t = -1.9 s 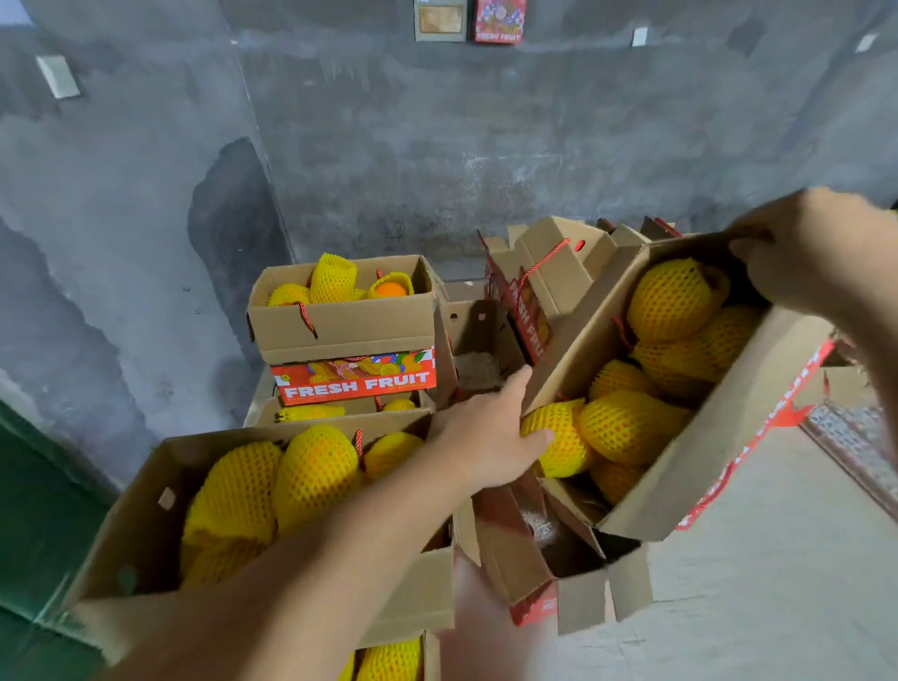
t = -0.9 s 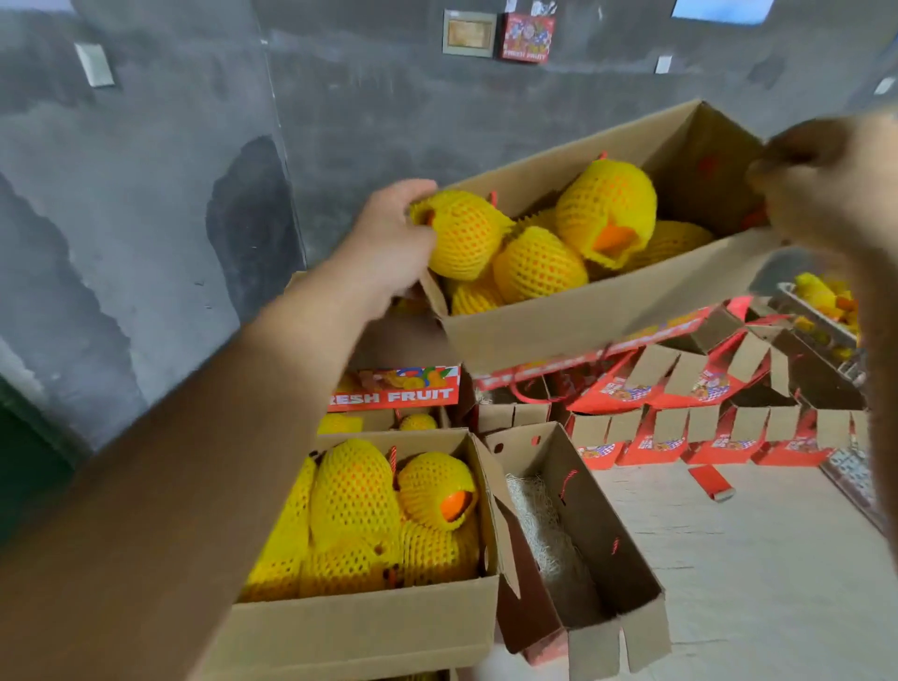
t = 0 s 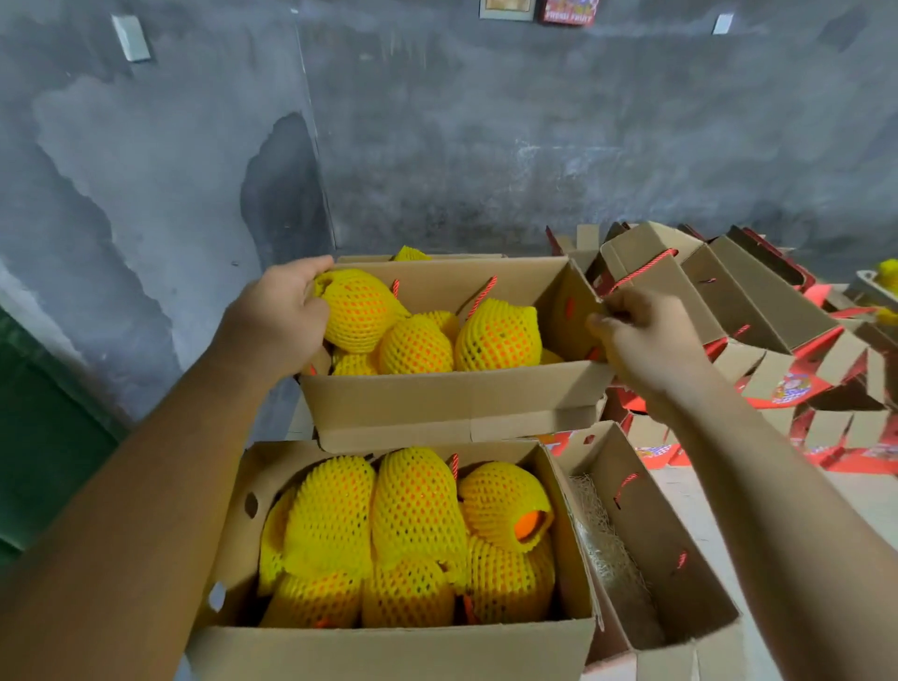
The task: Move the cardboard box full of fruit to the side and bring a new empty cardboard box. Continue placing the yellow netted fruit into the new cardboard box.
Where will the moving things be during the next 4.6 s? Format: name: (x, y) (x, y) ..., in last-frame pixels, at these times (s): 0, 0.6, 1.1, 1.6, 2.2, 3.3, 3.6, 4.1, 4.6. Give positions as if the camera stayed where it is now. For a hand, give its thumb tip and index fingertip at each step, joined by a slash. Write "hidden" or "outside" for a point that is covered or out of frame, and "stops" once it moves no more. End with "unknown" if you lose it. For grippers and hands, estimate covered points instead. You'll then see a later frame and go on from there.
cardboard box full of netted fruit: (456, 351) (427, 369) (536, 412) stops
open cardboard box with shredded paper lining: (645, 555) (645, 555) (645, 555) (663, 532) outside hidden hidden hidden hidden
left hand: (314, 301)/(326, 258) (319, 343)/(330, 317) (445, 359)/(440, 327) (767, 616)/(775, 582) outside outside outside outside outside
right hand: (596, 320)/(587, 326) (543, 359)/(536, 352) (599, 467)/(592, 453) (678, 652)/(664, 617) outside outside outside outside outside

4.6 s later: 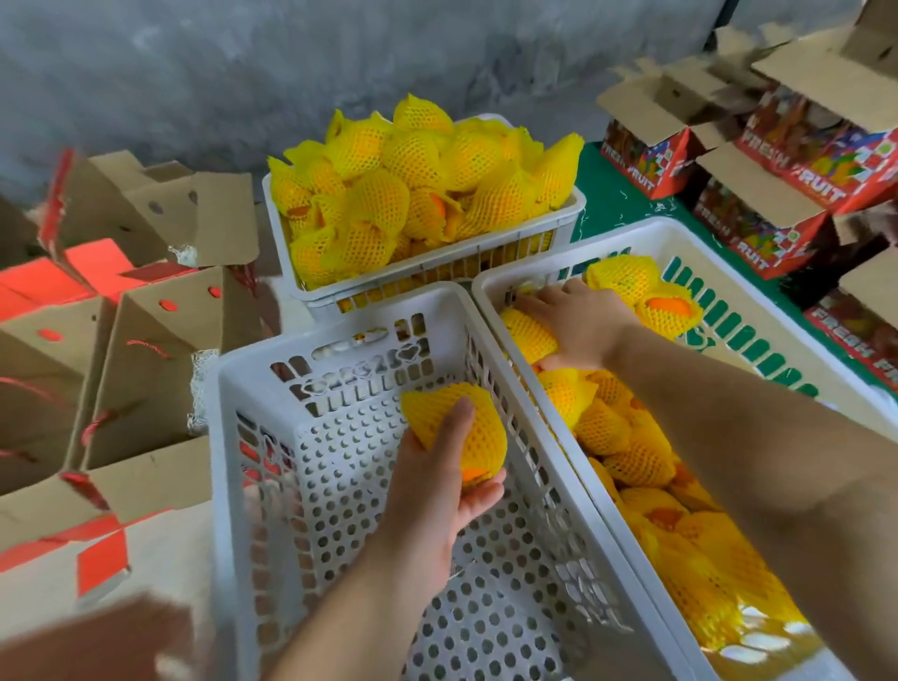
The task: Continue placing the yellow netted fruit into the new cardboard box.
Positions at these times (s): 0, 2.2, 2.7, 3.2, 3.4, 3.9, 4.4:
yellow netted fruit: (459, 430) outside outside outside stops
yellow netted fruit: (528, 334) outside outside outside outside outside outside
left hand: (469, 401)/(463, 412) outside outside outside outside outside/(262, 677) (649, 420)/(663, 403)
right hand: (534, 373)/(518, 299) outside outside outside outside (260, 654)/(243, 626) (643, 424)/(646, 377)

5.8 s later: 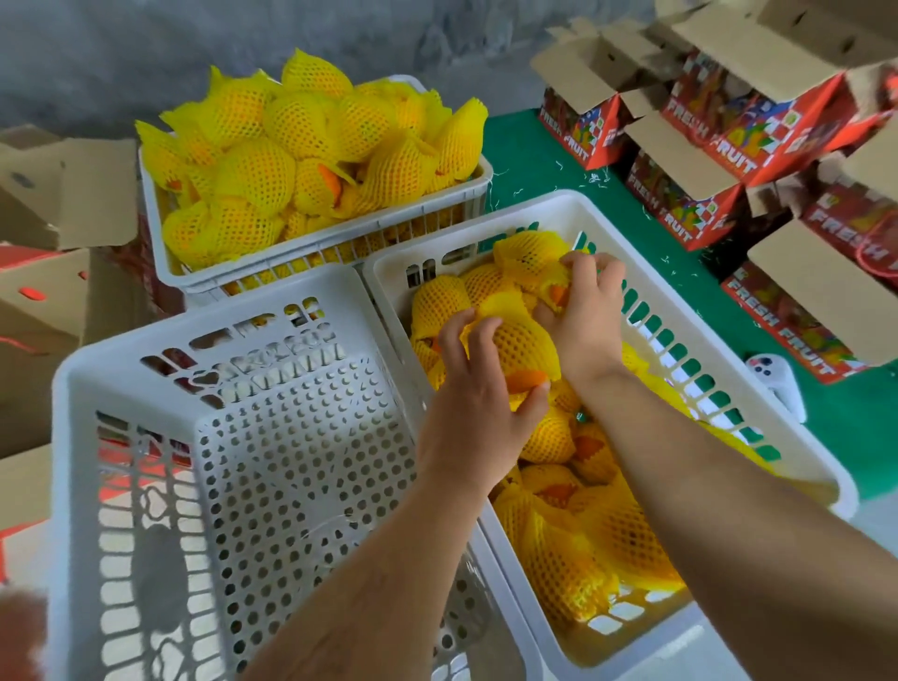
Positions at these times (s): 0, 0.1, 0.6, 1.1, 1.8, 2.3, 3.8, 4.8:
yellow netted fruit: (516, 347) (510, 344) outside outside outside outside hidden hidden
yellow netted fruit: (558, 285) (550, 303) outside outside outside outside hidden hidden
yellow netted fruit: hidden hidden hidden hidden hidden hidden (467, 376) (442, 394)
left hand: (547, 378)/(497, 319) (541, 370)/(482, 307) outside outside outside outside (536, 402)/(540, 377) (493, 405)/(417, 366)
right hand: (544, 308)/(564, 265) (532, 326)/(545, 273) (82, 566)/(53, 474) outside outside outside (557, 369)/(543, 314) (470, 389)/(458, 340)

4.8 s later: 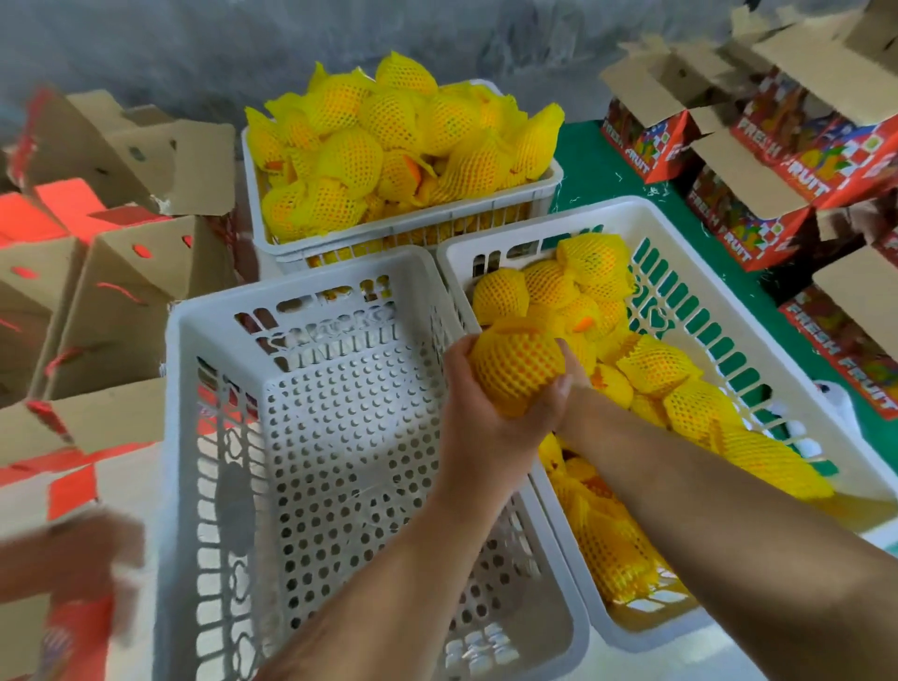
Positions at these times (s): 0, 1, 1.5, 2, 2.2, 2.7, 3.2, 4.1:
yellow netted fruit: (516, 365) outside outside outside outside outside stops
left hand: (566, 377)/(495, 338) outside outside outside outside outside (190, 492)/(218, 508) (642, 400)/(610, 317)
right hand: (525, 376)/(517, 329) outside outside outside outside outside (209, 530)/(183, 493) (612, 376)/(595, 350)

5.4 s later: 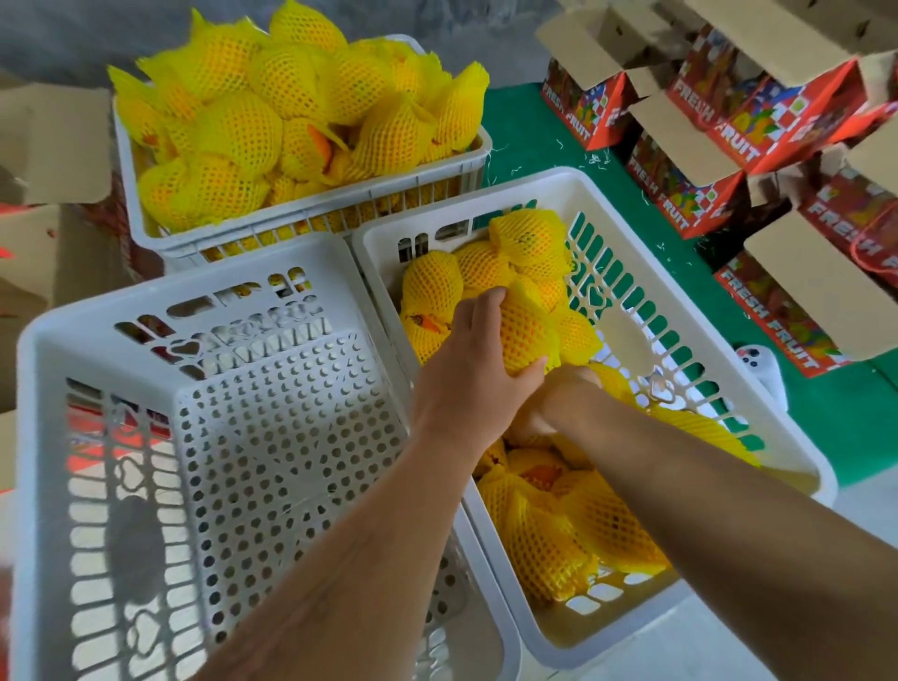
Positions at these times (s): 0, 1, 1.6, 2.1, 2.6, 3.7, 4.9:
yellow netted fruit: (519, 333) hidden outside outside outside outside hidden
yellow netted fruit: (596, 393) outside outside outside outside hidden hidden
left hand: (545, 356)/(500, 289) outside outside outside outside outside (608, 462)/(568, 411)
right hand: (517, 433)/(539, 405) outside outside outside outside outside (614, 517)/(618, 448)

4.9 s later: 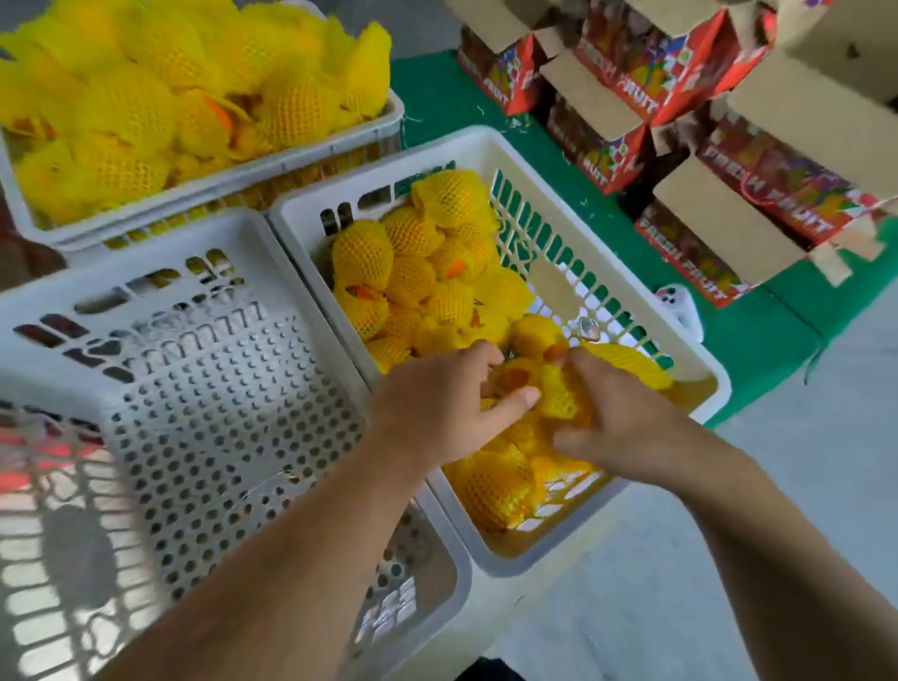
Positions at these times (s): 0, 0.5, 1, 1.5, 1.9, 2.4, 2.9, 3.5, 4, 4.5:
yellow netted fruit: (516, 386) (479, 341) (459, 318) (427, 304) (421, 297) (411, 293) (412, 300) outside hidden outside
yellow netted fruit: hidden hidden hidden hidden hidden (490, 335) (487, 331) (223, 482) outside outside
left hand: (535, 391)/(500, 355) (511, 354)/(456, 286) (482, 323)/(465, 280) (473, 316)/(402, 269) (459, 320)/(388, 267) (450, 312)/(373, 265) (447, 320)/(376, 266) outside unknown
right hand: (548, 441)/(547, 382) (500, 461)/(465, 401) (514, 505)/(449, 479) (523, 510)/(448, 478) (519, 500)/(446, 486) (468, 276)/(466, 307) (411, 342)/(418, 314) (180, 557)/(223, 401) unknown

